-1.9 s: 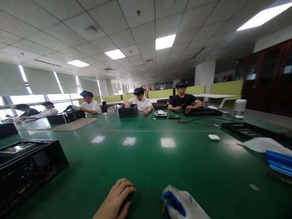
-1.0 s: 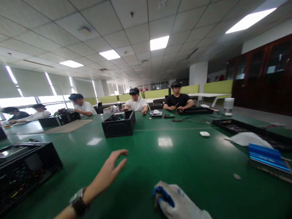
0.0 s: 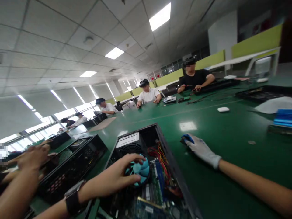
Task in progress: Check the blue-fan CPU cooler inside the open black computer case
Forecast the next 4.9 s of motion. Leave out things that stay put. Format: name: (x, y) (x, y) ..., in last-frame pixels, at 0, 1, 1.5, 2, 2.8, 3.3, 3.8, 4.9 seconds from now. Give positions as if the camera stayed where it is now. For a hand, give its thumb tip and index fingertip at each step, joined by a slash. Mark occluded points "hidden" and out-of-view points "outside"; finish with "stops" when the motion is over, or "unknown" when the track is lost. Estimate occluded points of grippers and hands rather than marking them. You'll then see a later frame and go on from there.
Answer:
open black computer case with white-labelled power supply: (142, 178) outside (128, 215) (102, 172) (74, 163) stops
open black computer case with dark fan: (74, 165) (74, 165) (74, 165) (74, 165) (74, 165) (74, 165) (74, 165) (132, 135)
blue-fan CPU cooler: (139, 170) (51, 210) (123, 192) (123, 192) hidden hidden hidden hidden
small processor chip: hidden hidden hidden hidden (181, 142) (182, 146) (181, 148) (181, 141)
left hand: (141, 184)/(146, 168) outside/(74, 160) outside/(158, 202) (88, 191)/(96, 174) (151, 160)/(155, 155) (149, 161)/(154, 153) (149, 160)/(155, 155) (137, 142)/(137, 138)
right hand: (184, 141)/(182, 139) (131, 188)/(130, 181) (191, 151)/(186, 155) unknown

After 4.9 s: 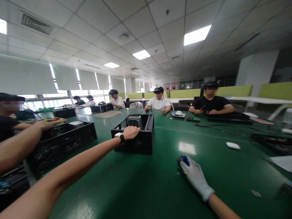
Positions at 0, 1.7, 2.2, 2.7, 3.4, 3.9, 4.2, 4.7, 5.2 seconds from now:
open black computer case with white-labelled power supply: (65, 141) (65, 141) (65, 141) (65, 141) (65, 141) (65, 141) (65, 141) (65, 141) (139, 122)
open black computer case with dark fan: (135, 134) (115, 170) (103, 181) (89, 129) (92, 134) stops
dark-fan CPU cooler: hidden (119, 147) (102, 171) (102, 171) hidden hidden hidden hidden hidden
small processor chip: (179, 160) hidden hidden hidden (164, 164) (165, 161) (166, 161) (165, 163) hidden
left hand: (136, 144)/(137, 140) (111, 160)/(128, 143) outside (96, 141)/(102, 133) (132, 164)/(137, 156) (130, 164)/(136, 157) (130, 164)/(136, 156) (134, 147)/(138, 142) (144, 123)/(143, 120)
right hand: (181, 161)/(179, 161) (145, 128)/(147, 130) unknown

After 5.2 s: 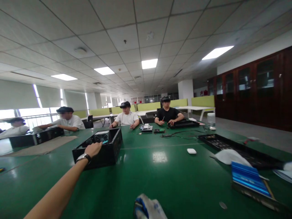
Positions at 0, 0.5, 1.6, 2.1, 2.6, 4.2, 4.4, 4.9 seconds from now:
open black computer case with white-labelled power supply: (99, 148) outside hidden hidden outside (68, 140) stops
blue-fan CPU cooler: (104, 142) outside hidden hidden hidden hidden hidden hidden
small processor chip: hidden hidden hidden hidden (56, 193) outside outside outside
right hand: (136, 214)/(136, 200) (149, 194)/(149, 196) unknown

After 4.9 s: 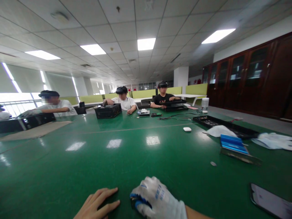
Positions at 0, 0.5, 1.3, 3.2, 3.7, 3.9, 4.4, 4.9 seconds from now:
open black computer case with dark fan: (108, 111) (108, 111) (96, 127) hidden outside outside stops
small processor chip: (134, 199) (133, 200) hidden hidden (80, 163) (100, 177) (150, 182) (150, 186)
left hand: (104, 209)/(119, 202) (104, 211)/(118, 201) (99, 131)/(95, 129) unknown
right hand: (135, 206)/(132, 195) (136, 206)/(132, 195) (137, 190)/(135, 185) unknown

